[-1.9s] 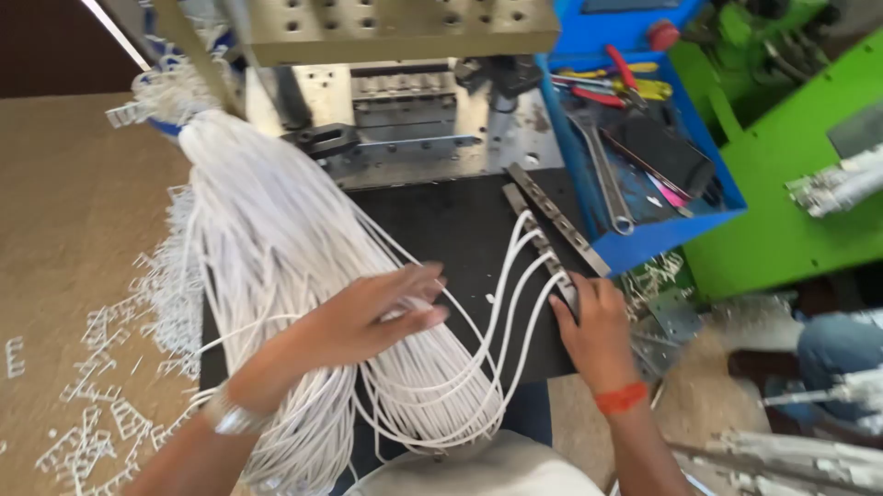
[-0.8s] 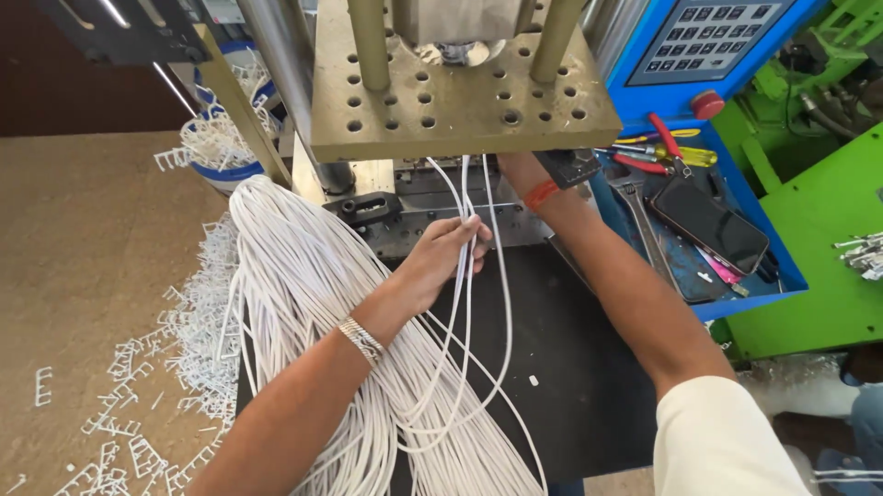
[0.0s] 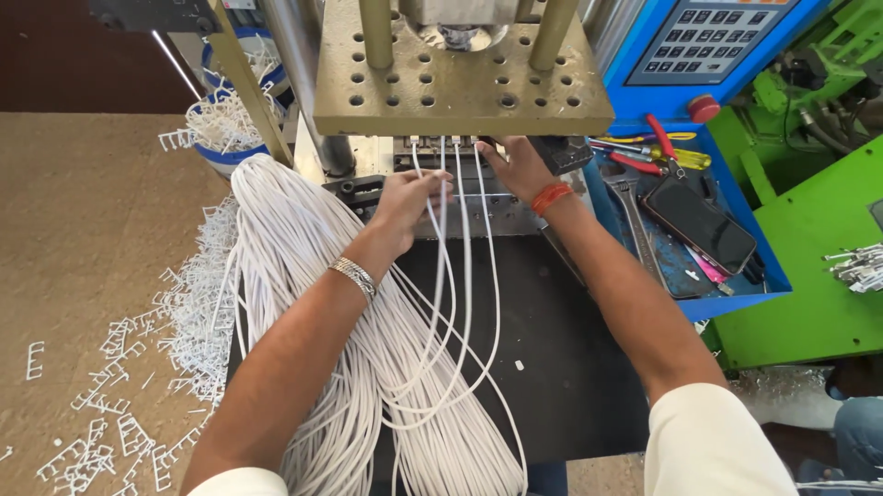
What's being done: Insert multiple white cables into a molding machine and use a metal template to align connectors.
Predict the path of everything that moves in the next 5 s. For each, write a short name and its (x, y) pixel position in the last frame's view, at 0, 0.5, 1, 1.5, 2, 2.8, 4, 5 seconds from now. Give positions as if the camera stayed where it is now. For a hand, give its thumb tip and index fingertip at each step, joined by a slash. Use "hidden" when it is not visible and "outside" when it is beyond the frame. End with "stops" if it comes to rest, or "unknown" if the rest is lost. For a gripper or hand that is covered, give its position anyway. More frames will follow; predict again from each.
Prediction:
slotted metal template bar: (447, 143) (446, 142) (442, 142) (439, 145) (434, 147) (429, 149) (444, 148) (440, 153)
left hand: (441, 173)/(449, 180) (430, 171)/(431, 179) (428, 173)/(430, 181) (437, 176)/(436, 188) (438, 175)/(437, 186) (430, 174)/(424, 160) (431, 171)/(432, 160) (420, 159)/(414, 149)
right hand: (478, 145)/(479, 132) (478, 146)/(477, 131) (476, 146)/(476, 131) (454, 143)/(466, 132) (446, 143)/(447, 137) (441, 139)/(436, 131) (479, 133)/(474, 118) (449, 156)/(470, 147)

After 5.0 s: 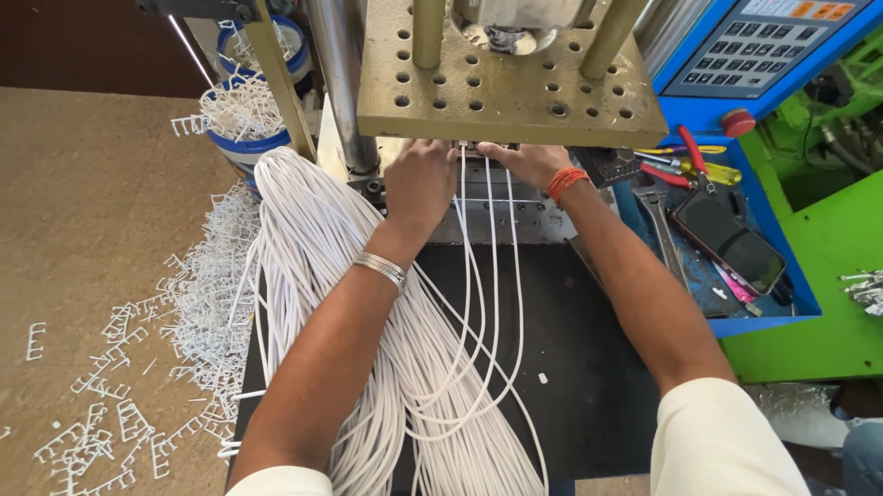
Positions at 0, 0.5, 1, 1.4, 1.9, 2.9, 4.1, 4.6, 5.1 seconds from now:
slotted metal template bar: (586, 265) (586, 265) (586, 265) (586, 265) (586, 265) (586, 265) (608, 289) (595, 314) (597, 314)
set of four white cables: (487, 269) (493, 262) (492, 263) (483, 268) (467, 259) (488, 261) stops
left hand: (455, 151)/(448, 140) (441, 173)/(448, 133) (450, 173)/(465, 143) (454, 122)/(455, 117) (447, 99)/(448, 89) outside outside/(413, 478) outside/(416, 482) (431, 487)/(435, 463)
right hand: (480, 150)/(500, 142) (484, 109)/(483, 98) (492, 129)/(492, 122) (560, 358)/(548, 324) (569, 379)/(566, 360) (591, 408)/(594, 383) (626, 354)/(642, 324) (611, 374)/(625, 353) (610, 373)/(625, 352)

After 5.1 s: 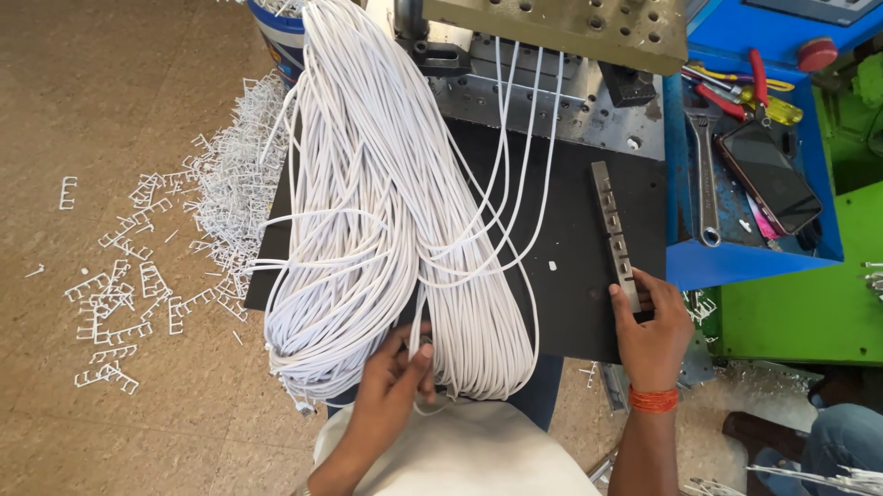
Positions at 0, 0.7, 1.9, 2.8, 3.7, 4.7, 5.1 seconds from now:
slotted metal template bar: (614, 236) (619, 237) (648, 219) (648, 265) (634, 240) (636, 198) (641, 231)
set of four white cables: (418, 351) (422, 356) (646, 268) (649, 304) (619, 317) (617, 323) (602, 320)
left hand: (429, 350)/(435, 337) (432, 341)/(437, 335) (636, 276)/(620, 306) (752, 187)/(756, 189) (686, 229)/(685, 219) (700, 248)/(698, 249) (680, 175)/(687, 169)
right hand: (614, 288)/(634, 271) (619, 290)/(637, 272) (713, 294)/(690, 259) (712, 289)/(684, 272) (644, 296)/(614, 293) (666, 299)/(635, 287) (670, 298)/(627, 295)

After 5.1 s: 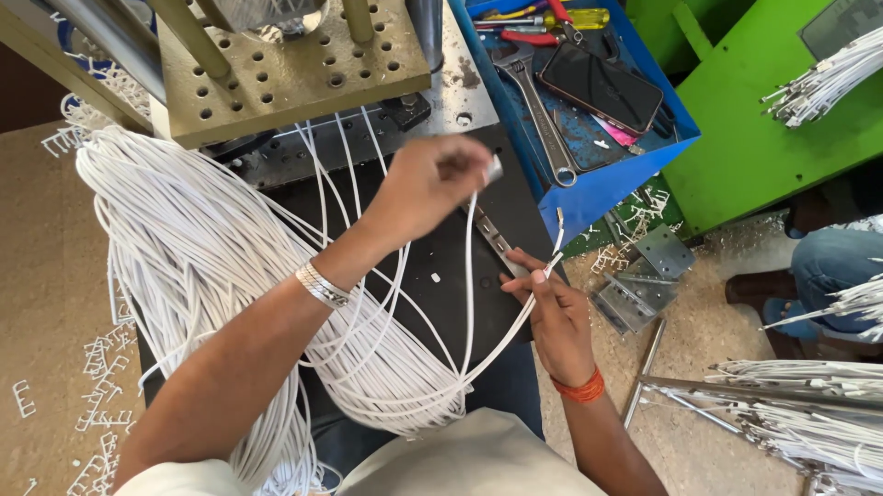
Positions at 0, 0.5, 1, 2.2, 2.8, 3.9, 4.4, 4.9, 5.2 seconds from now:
slotted metal template bar: (487, 229) (485, 227) (494, 236) (490, 232) (484, 224) (476, 230) (474, 232) (479, 246) (479, 246)
set of four white cables: (348, 200) (348, 200) (348, 200) (348, 200) (348, 200) (370, 222) stops
set of four white cables: (486, 328) (489, 351) (489, 348) (466, 334) (439, 320) (459, 325) stops
left hand: (483, 173)/(488, 163) (461, 205)/(467, 200) (485, 225)/(478, 221) (506, 243)/(503, 233) (489, 253)/(490, 243) (364, 167)/(370, 169) (353, 154)/(384, 159) (343, 153)/(366, 154) (351, 153)/(375, 166)
right hand: (541, 275)/(508, 287) (538, 275)/(508, 290) (534, 277)/(504, 284) (514, 285)/(497, 296) (499, 298)/(491, 304) (492, 273)/(497, 246) (489, 274)/(496, 253) (511, 204)/(503, 187) (459, 128)/(441, 94)

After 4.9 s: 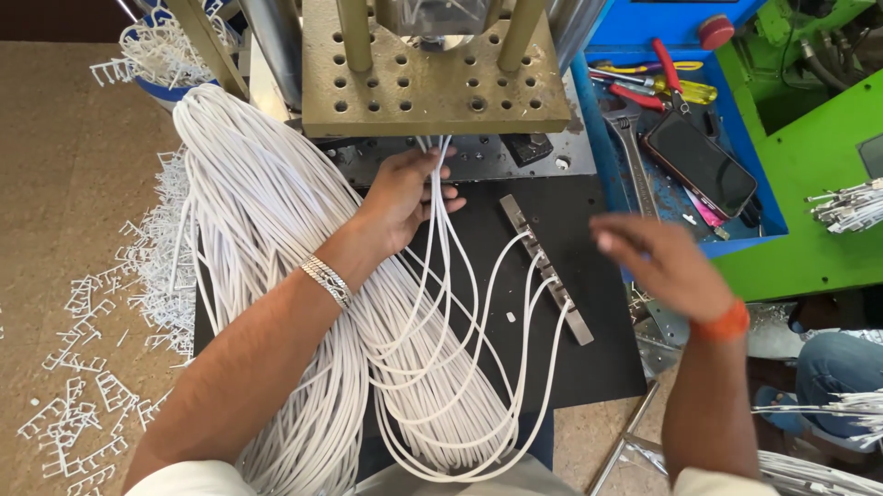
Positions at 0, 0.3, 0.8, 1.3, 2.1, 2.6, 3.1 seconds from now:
slotted metal template bar: hidden hidden hidden (407, 80) (407, 80) (407, 80) (439, 86)
set of four white cables: (440, 227) (443, 226) (441, 224) (439, 222) (442, 220) (440, 223) (455, 218)
white plastic runner scrap: hidden hidden hidden (408, 79) (405, 74) (349, 100) (349, 100)
left hand: (432, 151)/(451, 156) (441, 153)/(459, 170) (442, 156)/(459, 174) (439, 159)/(456, 174) (441, 159)/(456, 173) (440, 169)/(452, 173) (444, 160)/(464, 178)
right hand: (600, 243)/(591, 223) (544, 149)/(536, 111) (469, 95)/(461, 80) (450, 66)/(442, 56) (431, 76)/(447, 73) (390, 134)/(360, 104) (473, 44)/(473, 25)

